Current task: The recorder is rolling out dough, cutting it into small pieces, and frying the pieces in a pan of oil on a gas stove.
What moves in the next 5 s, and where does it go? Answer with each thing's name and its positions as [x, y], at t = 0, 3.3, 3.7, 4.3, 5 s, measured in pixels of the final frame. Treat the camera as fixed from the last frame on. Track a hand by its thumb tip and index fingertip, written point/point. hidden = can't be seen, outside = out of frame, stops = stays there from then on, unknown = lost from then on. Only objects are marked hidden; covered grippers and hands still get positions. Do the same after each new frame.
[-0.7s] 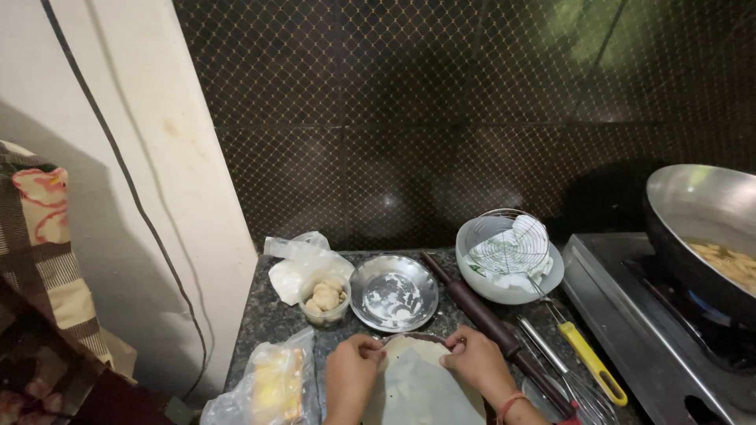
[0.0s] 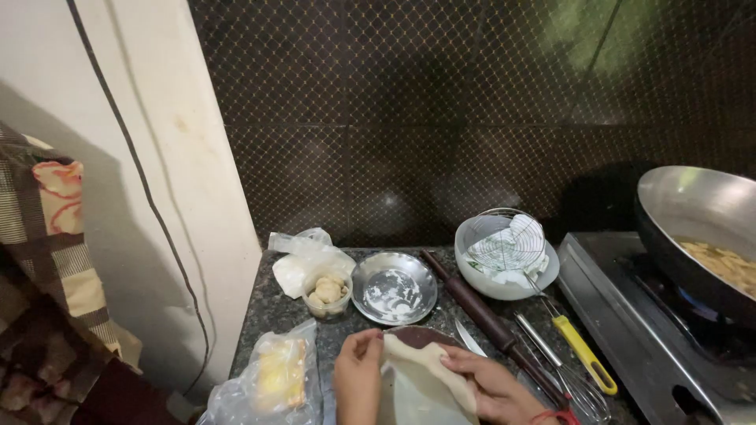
rolled dough sheet: [423, 385] hidden [309, 328] [332, 319] [397, 290]
round steel plate: [393, 288] [424, 330] [418, 288] [396, 290] [403, 292]
right hand: [444, 355]/[429, 348] [476, 332]/[473, 318] [459, 300]/[456, 295] [430, 290]/[440, 280] [433, 282]/[422, 283]

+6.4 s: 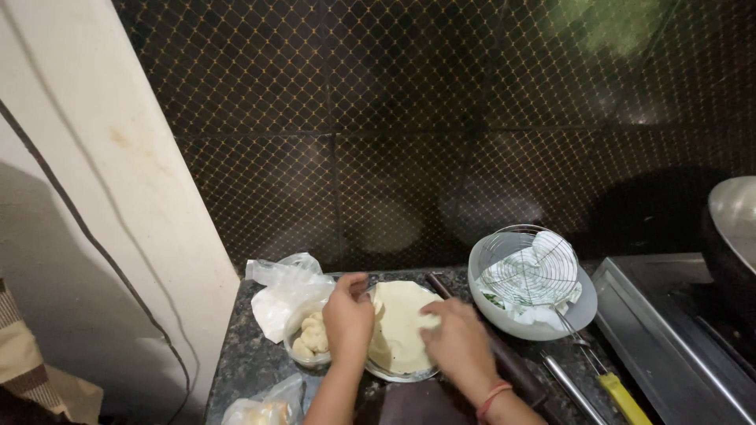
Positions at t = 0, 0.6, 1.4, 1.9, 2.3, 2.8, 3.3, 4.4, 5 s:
rolled dough sheet: [400, 325] [404, 310] [376, 322] [378, 323] [379, 328] [387, 321] [398, 318] [387, 321] [390, 328]
left hand: [361, 295]/[359, 278] [338, 308]/[335, 302] [336, 331]/[329, 318] [358, 334]/[331, 324] [351, 332]/[334, 321] [344, 324]/[341, 314] [390, 304]/[362, 271] [365, 311]/[349, 282] [350, 296]/[348, 287]
right hand: [425, 332]/[427, 309] [355, 331]/[364, 324] [382, 301]/[381, 296] [369, 289]/[379, 292] [368, 282]/[375, 287] [380, 268]/[384, 259] [417, 311]/[427, 286] [381, 296]/[385, 294] [372, 276]/[376, 284]

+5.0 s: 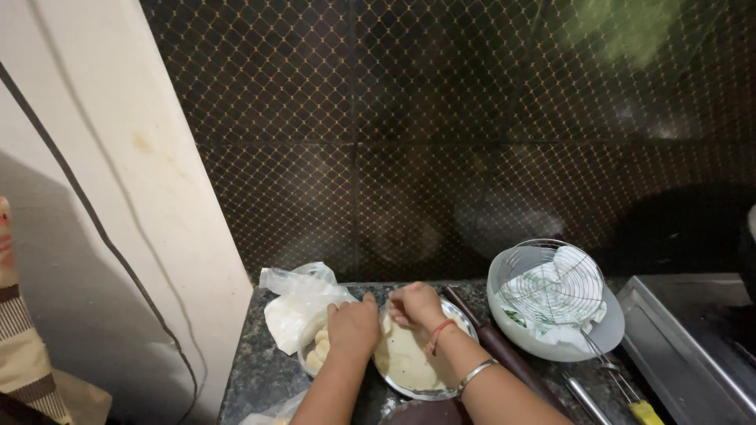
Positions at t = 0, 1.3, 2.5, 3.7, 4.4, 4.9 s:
rolled dough sheet: [412, 352] [427, 380] stops
left hand: [369, 317]/[368, 307] outside/[397, 416] outside outside [333, 382]/[323, 377] [335, 368]/[319, 355]
right hand: [392, 294]/[396, 303] outside/[453, 424] outside outside outside outside

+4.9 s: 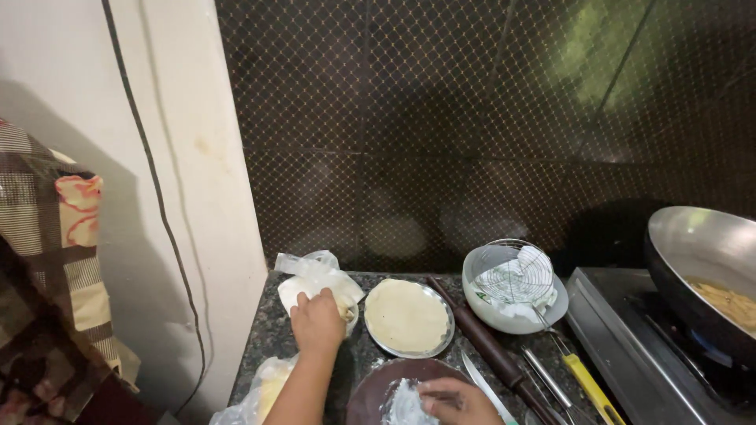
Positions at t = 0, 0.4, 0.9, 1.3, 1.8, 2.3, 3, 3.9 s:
small dough ball: hidden [411, 369] [416, 404] [409, 410] [430, 424] [431, 419] [432, 388] [432, 388]
left hand: [338, 314]/[326, 303] [410, 361]/[401, 352] [372, 380]/[369, 379] [374, 384]/[370, 382] [377, 386]/[372, 386] [382, 383]/[374, 384] [385, 383]/[378, 386] [383, 379]/[381, 378]
right hand: [427, 407]/[422, 392] [441, 361]/[417, 365] [420, 424]/[414, 400] outside/[402, 391] [439, 414]/[439, 390] [433, 404]/[427, 382] [404, 352]/[405, 343] [332, 308]/[335, 297]

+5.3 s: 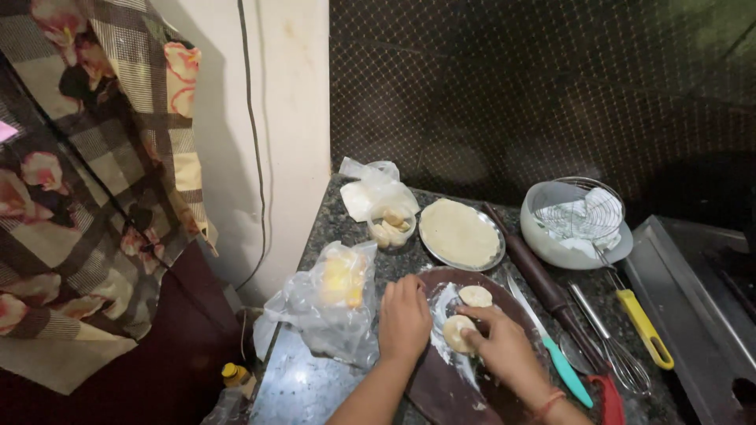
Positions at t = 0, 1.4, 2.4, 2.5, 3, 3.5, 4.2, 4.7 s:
small dough ball: [459, 333] [443, 296] [445, 285] stops
small dough ball: hidden hidden hidden hidden hidden [408, 217] [405, 225] [423, 224]
small clear plastic tub of dough pieces: [391, 226] [391, 226] [391, 226] [391, 226] [391, 229] [402, 225] [401, 236] [403, 236]
left hand: [420, 291]/[419, 288] [424, 279]/[417, 284] [429, 286]/[416, 272] [429, 287]/[417, 272] stops
right hand: [468, 326]/[463, 307] [449, 330]/[444, 298] [387, 224]/[378, 217] [386, 226]/[378, 220] [393, 225]/[386, 221] [418, 201]/[409, 208] [400, 230]/[408, 222] [420, 222]/[415, 223]

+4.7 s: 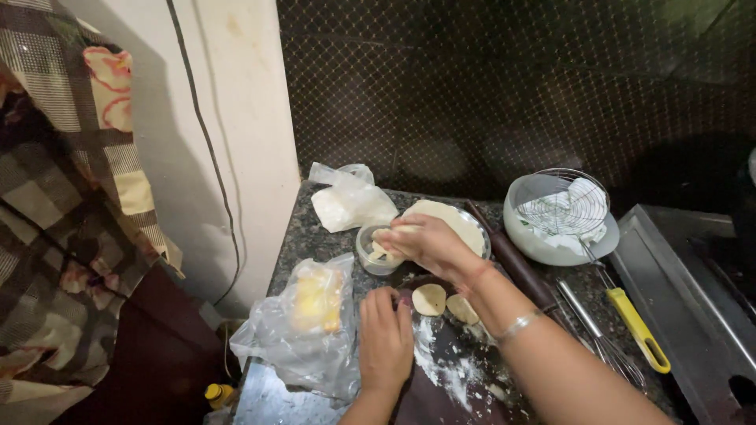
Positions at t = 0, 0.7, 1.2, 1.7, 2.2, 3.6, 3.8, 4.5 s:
small dough ball: [399, 234] [416, 299] [431, 358] [445, 364] [446, 367] [485, 347] [478, 342] [420, 354]
left hand: [406, 304]/[395, 295] [387, 297]/[386, 295] [392, 299]/[387, 297] [396, 298]/[389, 299] [402, 302]/[393, 304] [407, 304]/[394, 305] [405, 303]/[394, 304] [397, 297]/[389, 300]
right hand: [396, 232]/[391, 232] [429, 348]/[420, 329] [432, 394]/[415, 355] [447, 397]/[444, 359] [451, 367]/[445, 342] [489, 354]/[489, 323] [473, 351]/[476, 333] [423, 354]/[417, 328]

